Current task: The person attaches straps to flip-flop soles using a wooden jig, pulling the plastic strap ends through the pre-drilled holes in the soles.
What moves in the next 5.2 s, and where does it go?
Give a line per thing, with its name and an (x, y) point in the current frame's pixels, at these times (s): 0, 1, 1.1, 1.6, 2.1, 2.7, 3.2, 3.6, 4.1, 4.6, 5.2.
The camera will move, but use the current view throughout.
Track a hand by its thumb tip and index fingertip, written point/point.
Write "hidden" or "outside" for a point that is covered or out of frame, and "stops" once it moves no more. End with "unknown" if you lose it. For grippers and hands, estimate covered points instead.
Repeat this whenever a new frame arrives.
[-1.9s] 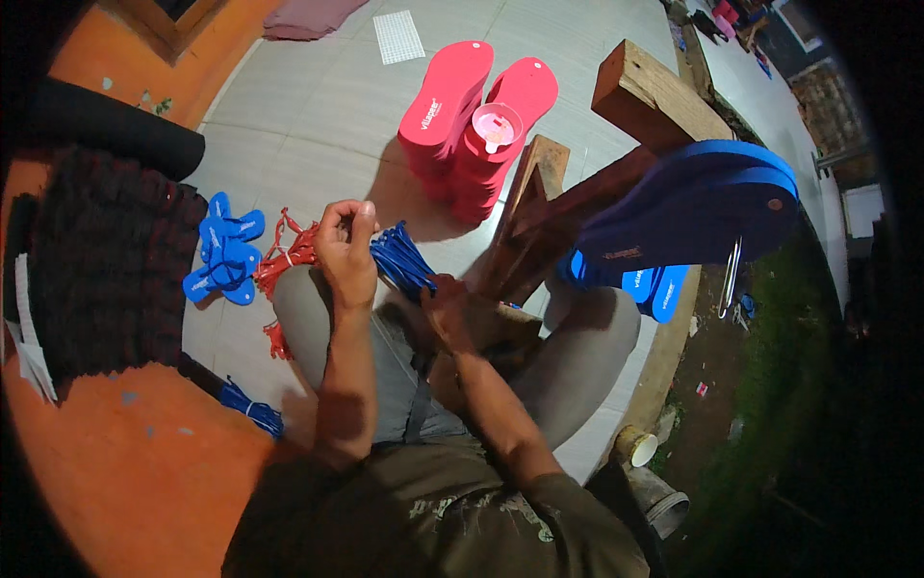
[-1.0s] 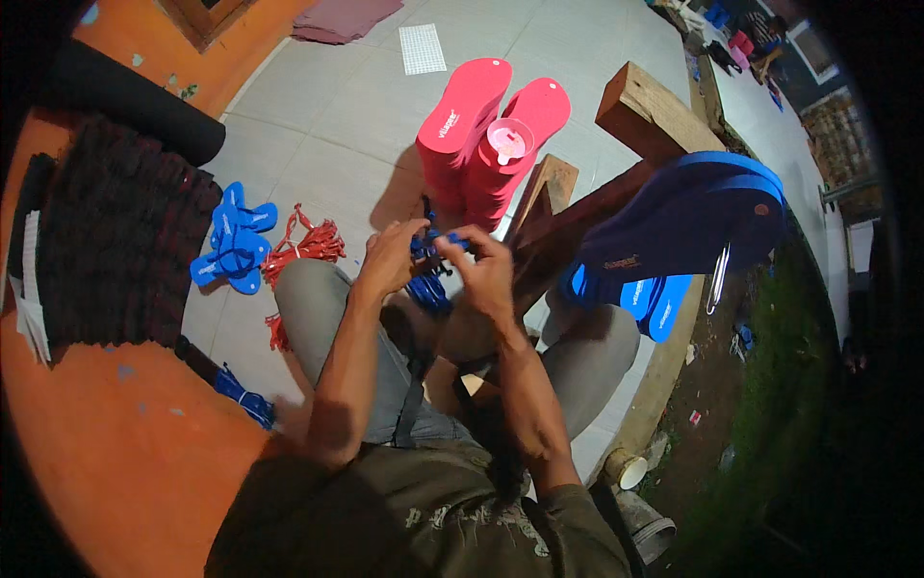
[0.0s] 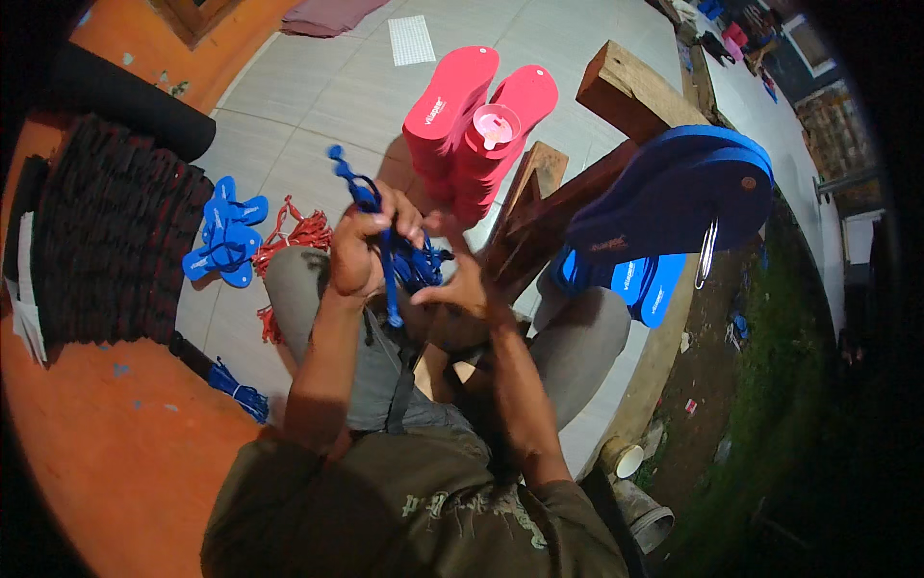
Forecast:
blue plastic sandal strap: (378, 231) (458, 272) (470, 281) (498, 278) (490, 325) hidden hidden hidden hidden (489, 351) (495, 294)
blue plastic sandal strap: hidden hidden hidden (508, 306) (548, 326) (511, 302) (486, 333) (500, 321) (502, 317) (361, 192) (473, 307)
left hand: (380, 201)/(389, 216) (463, 281)/(462, 270) (473, 291)/(471, 274) (496, 289)/(488, 268) (498, 287)/(492, 275) (500, 320)/(498, 316) (489, 309)/(491, 331) (491, 308)/(493, 330) (492, 306)/(495, 327) (388, 206)/(396, 227) (499, 316)/(484, 324)
right hand: (419, 278)/(434, 224) (471, 272)/(471, 261) (488, 282)/(476, 267) (525, 300)/(522, 294) (574, 305)/(550, 296) (509, 298)/(513, 287) (507, 317)/(501, 303) (516, 322)/(506, 308) (517, 319)/(512, 303) (501, 283)/(522, 277) (510, 273)/(508, 271)

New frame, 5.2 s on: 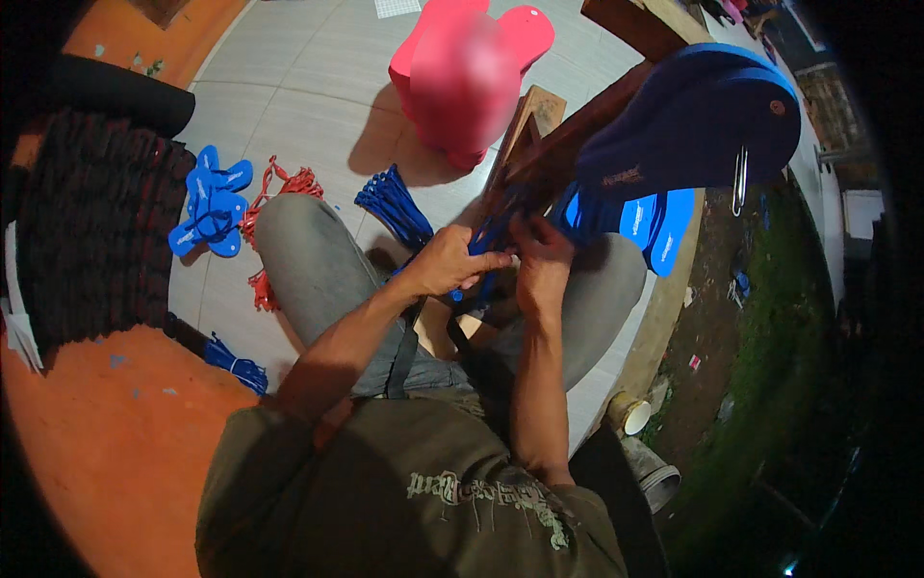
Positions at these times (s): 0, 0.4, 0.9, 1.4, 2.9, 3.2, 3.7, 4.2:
blue flip-flop sole: (692, 133) (692, 133) (692, 133) (692, 133) (692, 133) (692, 133) (699, 149) (685, 173)
blue plastic sandal strap: (498, 238) (500, 233) (510, 275) (517, 284) (650, 245) (659, 232) (656, 279) (656, 279)
left hand: (504, 261)/(488, 270) (493, 253)/(472, 268) (486, 249)/(490, 260) (499, 261)/(503, 270) (488, 245)/(470, 193) (487, 239)/(471, 195) (554, 150)/(552, 140) (764, 155)/(719, 128)
right hand: (514, 213)/(511, 213) (523, 231)/(524, 233) (542, 232)/(516, 233) (551, 241)/(520, 238) (699, 226)/(689, 216) (717, 219)/(731, 196) (742, 160)/(746, 145) (742, 178)/(733, 157)

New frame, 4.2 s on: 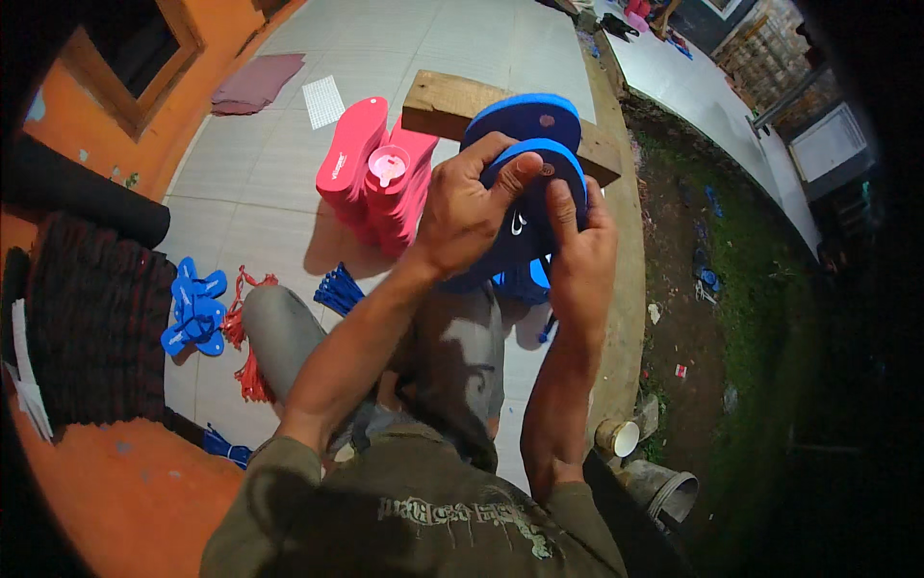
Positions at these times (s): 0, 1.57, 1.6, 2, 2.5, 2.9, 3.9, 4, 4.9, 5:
blue flip-flop sole: (517, 214) (494, 295) (497, 291) (511, 269) (520, 155) (505, 163) (505, 163) (505, 163) (534, 168) (518, 163)
blue plastic sandal strap: (547, 321) hidden hidden hidden (451, 299) (435, 303) (439, 246) (455, 246) (494, 242) (488, 237)
left hand: (544, 172)/(523, 167) (486, 298)/(502, 271) (488, 295)/(503, 269) (494, 270)/(493, 238) (515, 161)/(455, 114) (444, 280)/(439, 280) (353, 152)/(376, 179) (409, 130)/(427, 128) (575, 152)/(549, 127) (558, 143)/(534, 117)
right hand: (551, 197)/(552, 181) (532, 304)/(534, 270) (534, 304)/(534, 270) (526, 275)/(532, 246) (551, 194)/(562, 198) (442, 301)/(450, 287) (577, 251)/(570, 243) (541, 236)/(527, 236) (486, 242)/(474, 259) (506, 257)/(491, 271)

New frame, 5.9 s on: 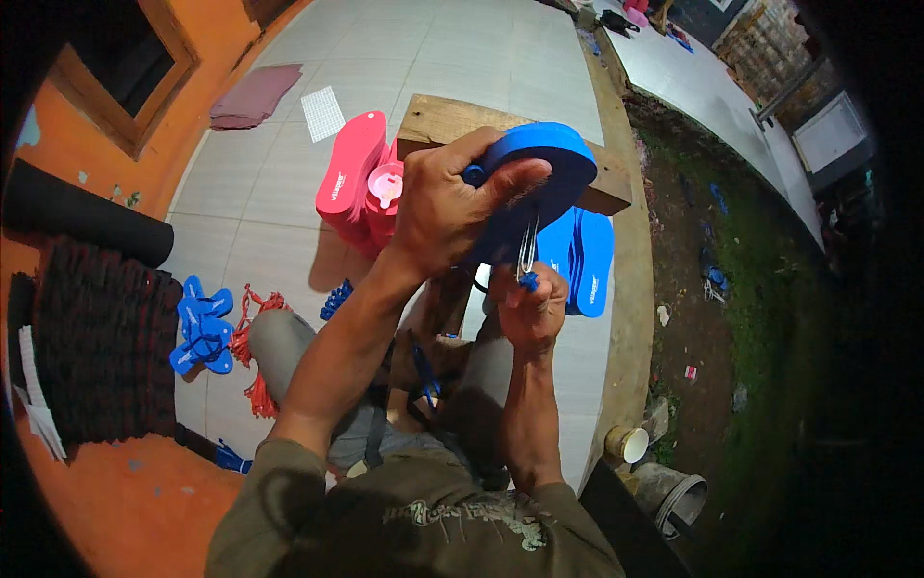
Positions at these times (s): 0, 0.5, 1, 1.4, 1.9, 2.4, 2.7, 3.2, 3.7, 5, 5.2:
blue flip-flop sole: (523, 199) (518, 202) (515, 203) (510, 205) (488, 288) (529, 350) (533, 328) (535, 321) (540, 218) (546, 247) (496, 335)
blue plastic sandal strap: (488, 282) (483, 291) (476, 298) (482, 301) (453, 321) (443, 351) (447, 333) (451, 322) (439, 274) (525, 309) (501, 329)
left hand: (545, 171)/(516, 159) (546, 174)/(525, 150) (538, 173)/(518, 150) (532, 166)/(520, 152) (478, 283)/(476, 267) (474, 344)/(495, 310) (492, 323)/(503, 295) (493, 303)/(498, 277) (410, 273)/(417, 255) (532, 199)/(530, 176) (466, 290)/(470, 265)
right hand: (543, 288)/(502, 297) (540, 269)/(516, 278) (539, 277)/(512, 287) (539, 254)/(515, 269) (538, 273)/(528, 256) (531, 354)/(537, 329) (527, 334)/(549, 314) (540, 309)/(552, 293) (542, 216)/(565, 191) (540, 236)/(552, 209) (502, 298)/(512, 276)

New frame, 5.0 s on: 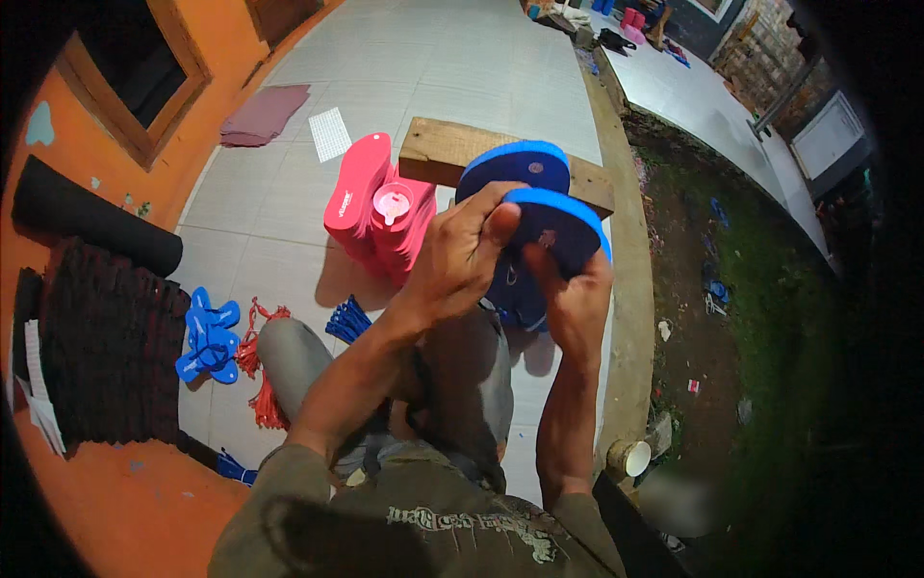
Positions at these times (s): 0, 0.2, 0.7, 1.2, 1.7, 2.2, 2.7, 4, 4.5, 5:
blue flip-flop sole: (537, 257) (492, 341) (474, 345) (451, 318) (338, 309) (428, 365) hidden hidden (389, 361) (389, 361)
blue flip-flop sole: (511, 173) (511, 173) (511, 173) (511, 173) (511, 173) (511, 173) (511, 173) (535, 265) (489, 338) (481, 321)
blue plastic sandal strap: (517, 311) (495, 331) (453, 369) (423, 344) (338, 323) (424, 371) hidden hidden hidden (394, 370)
blue plastic sandal strap: (416, 391) (416, 391) (416, 391) (416, 391) (413, 370) (460, 362) (452, 292) hidden (482, 350) (478, 391)
left hand: (519, 209)/(520, 192) (463, 295)/(468, 274) (441, 340)/(440, 314) (369, 344)/(373, 320) (302, 312)/(287, 299) (404, 347)/(390, 341) (458, 281)/(469, 273) (542, 268)/(518, 248) (499, 366)/(473, 311) (440, 372)/(478, 374)
right hand: (530, 245)/(541, 221) (496, 302)/(504, 282) (461, 360)/(465, 331) (513, 320)/(504, 298) (408, 353)/(422, 349) (478, 348)/(477, 341) (547, 282)/(564, 262) (541, 276)/(542, 253) (478, 346)/(491, 328) (533, 349)/(552, 327)

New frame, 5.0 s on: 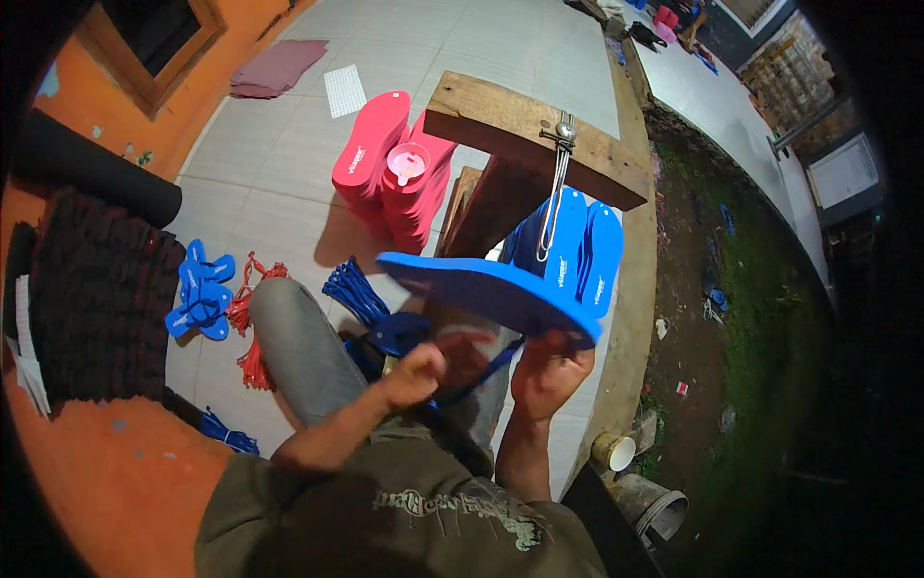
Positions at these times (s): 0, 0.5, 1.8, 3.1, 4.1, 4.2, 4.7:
blue flip-flop sole: (491, 296) (487, 330) (514, 266) (536, 307) (501, 296) (497, 294) (532, 259)
blue plastic sandal strap: (484, 373) hidden (447, 349) hidden hidden hidden hidden
left hand: (442, 348)/(481, 352) (480, 313)/(487, 290) (507, 281)/(492, 226) (523, 288)/(519, 242) (500, 301)/(509, 289) (498, 301)/(505, 282) (530, 278)/(496, 215)
right hand: (544, 333)/(566, 311) (522, 330)/(516, 296) (535, 271)/(544, 252) (550, 290)/(560, 264) (543, 312)/(565, 308) (541, 312)/(562, 305) (542, 266)/(560, 245)

